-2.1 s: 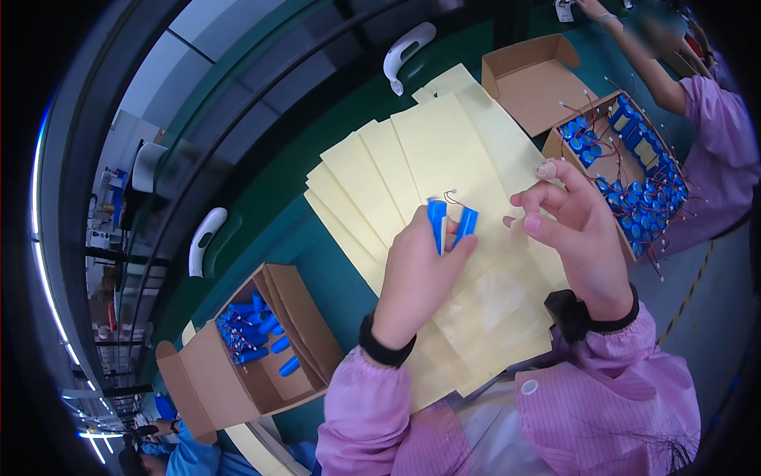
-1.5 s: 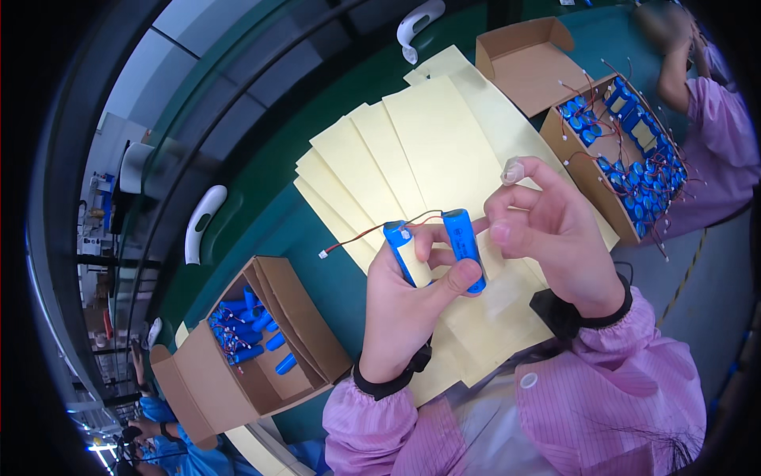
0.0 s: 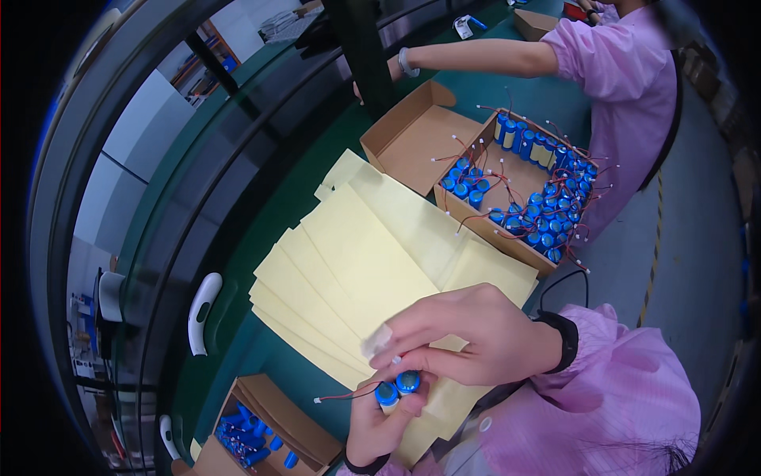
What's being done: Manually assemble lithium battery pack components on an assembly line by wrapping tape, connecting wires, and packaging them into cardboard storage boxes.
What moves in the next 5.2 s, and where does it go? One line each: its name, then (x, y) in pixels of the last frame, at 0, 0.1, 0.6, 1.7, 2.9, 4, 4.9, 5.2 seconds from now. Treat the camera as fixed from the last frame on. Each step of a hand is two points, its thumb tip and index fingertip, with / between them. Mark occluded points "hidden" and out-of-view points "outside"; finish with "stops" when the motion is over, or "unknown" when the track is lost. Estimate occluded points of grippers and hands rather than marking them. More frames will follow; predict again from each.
bunch of blue wired batteries: (398, 388) (380, 391) (412, 407) (462, 400) (491, 121) (504, 135) stops
left hand: (418, 391)/(422, 375) (411, 390)/(412, 375) (441, 400)/(439, 379) (491, 408)/(487, 383) unknown
right hand: (401, 367)/(372, 347) (398, 353)/(365, 320) (392, 399)/(338, 357) (463, 385)/(418, 362) (496, 71)/(505, 51) (507, 111)/(507, 89) (498, 97)/(497, 75) (496, 112)/(497, 77)

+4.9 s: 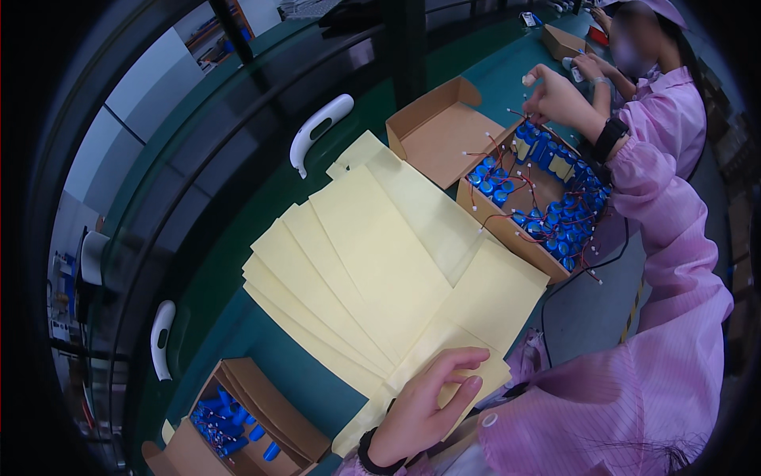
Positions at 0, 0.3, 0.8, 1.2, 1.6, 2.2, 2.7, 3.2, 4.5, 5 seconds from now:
right hand: (526, 105)/(528, 84) (523, 118)/(528, 86) (536, 156)/(512, 104) (541, 155)/(510, 129) (532, 145)/(500, 134) (529, 143)/(494, 132) (536, 147)/(502, 134) (547, 150)/(500, 118) (280, 443)/(243, 440) (291, 390)/(266, 366)

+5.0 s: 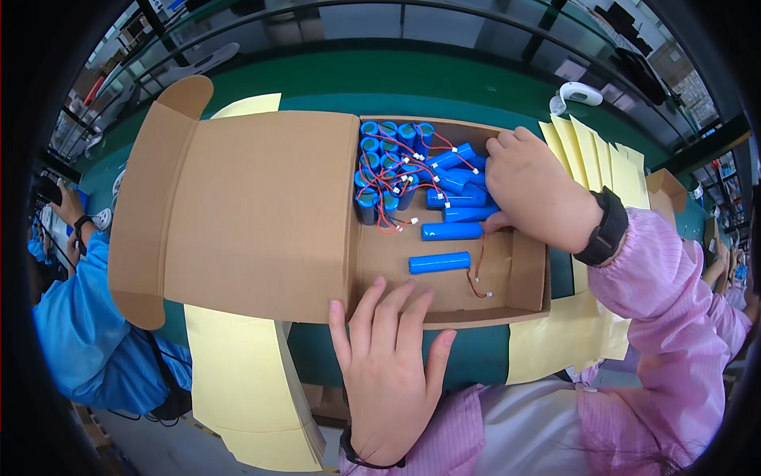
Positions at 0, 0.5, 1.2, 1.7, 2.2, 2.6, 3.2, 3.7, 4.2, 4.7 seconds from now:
blue battery with wire lead: hidden hidden (478, 219) (604, 204) (593, 266) (594, 256) (594, 256) (594, 256) hidden hidden
blue battery with wire lead: hidden (481, 219) (498, 265) (624, 253) (581, 288) (568, 269) stops
blue battery with wire lead: hidden hidden hidden (601, 212) (576, 262) (563, 247) stops
pale yellow tape piece: hidden hidden hidden hidden hidden hidden hidden (638, 295) (708, 296) (700, 236)
right hand: (499, 228)/(512, 187) (511, 187)/(515, 182) (528, 233)/(535, 224) (655, 228)/(656, 215) (596, 242)/(596, 241) (639, 304)/(646, 270) (637, 308)/(648, 287) (643, 302)/(647, 298) (715, 298)/(715, 288) (703, 235)/(703, 217)

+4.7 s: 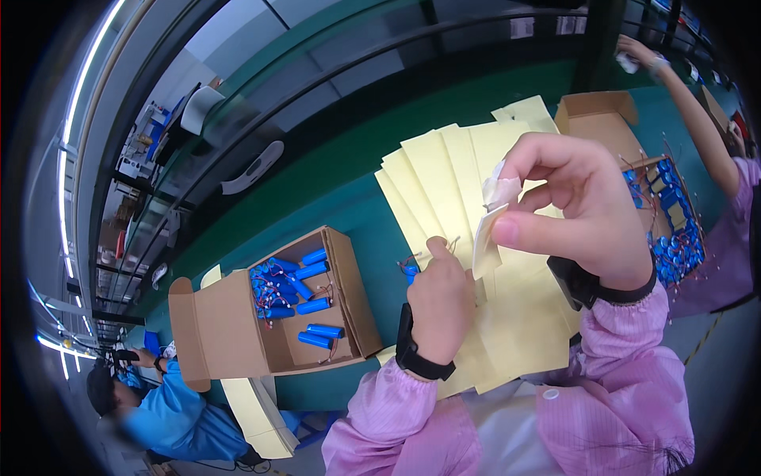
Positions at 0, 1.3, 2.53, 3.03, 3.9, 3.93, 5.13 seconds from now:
blue battery with wire lead: hidden (433, 295) (546, 361) (552, 356) (424, 287) (424, 287) (419, 267)
pale yellow tape piece: (486, 242) (455, 299) hidden hidden hidden hidden hidden
left hand: (462, 270)/(438, 244) (444, 310)/(401, 245) (537, 378)/(533, 346) (534, 356)/(543, 332) (429, 306)/(418, 278) (432, 306)/(421, 277) (431, 279)/(421, 272)
right hand: (494, 235)/(495, 199) (455, 307)/(451, 279) (566, 294)/(564, 282) (567, 283)/(567, 278) (501, 189)/(485, 189) (501, 189)/(486, 190) (494, 197)/(489, 202)

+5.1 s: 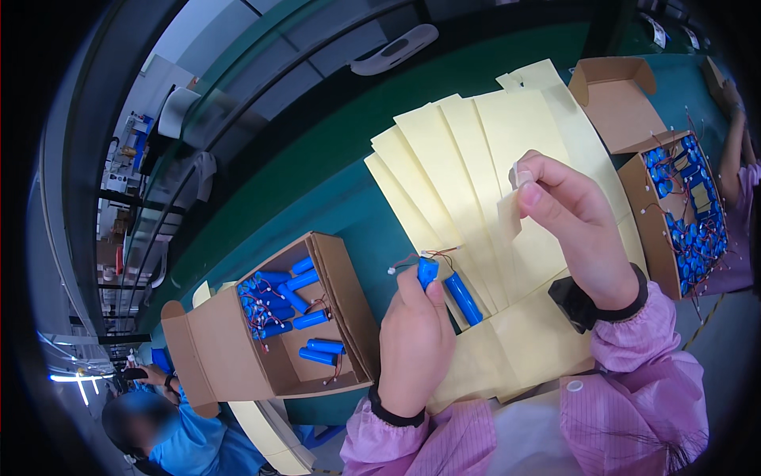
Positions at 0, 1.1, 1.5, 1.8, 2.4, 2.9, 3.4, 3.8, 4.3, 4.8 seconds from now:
blue battery with wire lead: (427, 275) (406, 302) (406, 308) (408, 310) (409, 307) (414, 306) (381, 297) (417, 306) (548, 321) (535, 330)
blue battery with wire lead: (463, 299) (455, 284) (454, 286) (456, 287) (458, 287) (452, 280) (405, 305) (443, 301) (546, 310) (531, 319)
pale yellow tape piece: hidden (413, 309) (415, 315) (417, 316) (417, 315) (422, 315) (381, 310) (420, 319) hidden hidden
pale yellow tape piece: (517, 211) (483, 278) (477, 284) (475, 284) (476, 282) (464, 286) (401, 308) (444, 314) hidden hidden
left hand: (441, 286)/(429, 276) (446, 296)/(424, 287) (442, 296)/(424, 289) (443, 299)/(425, 292) (447, 297)/(429, 290) (469, 300)/(433, 294) (400, 303)/(404, 247) (469, 306)/(457, 261) (554, 337)/(541, 310) (530, 346)/(524, 318)
right hand: (524, 192)/(514, 197) (484, 249)/(478, 259) (479, 256)/(469, 263) (476, 260)/(466, 266) (475, 257)/(467, 265) (468, 274)/(480, 268) (606, 304)/(602, 274) (596, 317)/(590, 296) (594, 291)/(593, 283) (584, 296)/(580, 290)

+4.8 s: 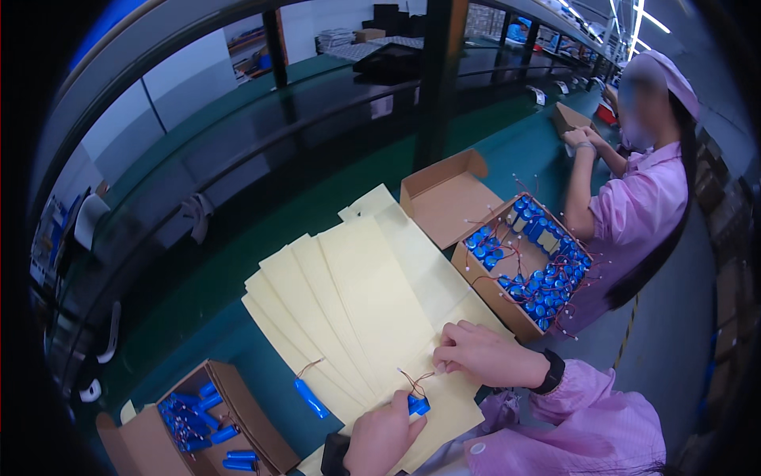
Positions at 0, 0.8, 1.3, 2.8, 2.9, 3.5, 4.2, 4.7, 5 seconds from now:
blue battery with wire lead: (417, 407) (327, 404) hidden (273, 419) (274, 416) (313, 410) (320, 430) (318, 424) (318, 420)
blue battery with wire lead: (411, 400) hidden hidden (271, 405) (271, 401) (316, 393) (322, 421) (321, 413) (320, 410)
blue battery with wire lead: (312, 399) hidden hidden (312, 379) (314, 377) (332, 382) (339, 406) (342, 400) hidden
pale yellow tape piece: hidden (327, 414) hidden hidden hidden (319, 421) (321, 425) stops
pale yellow tape piece: hidden hidden hidden (281, 406) (283, 404) (326, 404) hidden hidden hidden
pale yellow tape piece: hidden (309, 342) (303, 354) (311, 389) (313, 386) hidden hidden hidden hidden
left hand: (419, 420)/(404, 401) (349, 402)/(334, 383) unknown
right hand: (452, 367)/(445, 364) (316, 329)/(311, 322) (305, 340)/(306, 340) (321, 406)/(308, 339) (325, 410)/(306, 344) (314, 401)/(291, 369) (323, 416)/(300, 407) (321, 400)/(299, 395) (322, 405)/(299, 395)

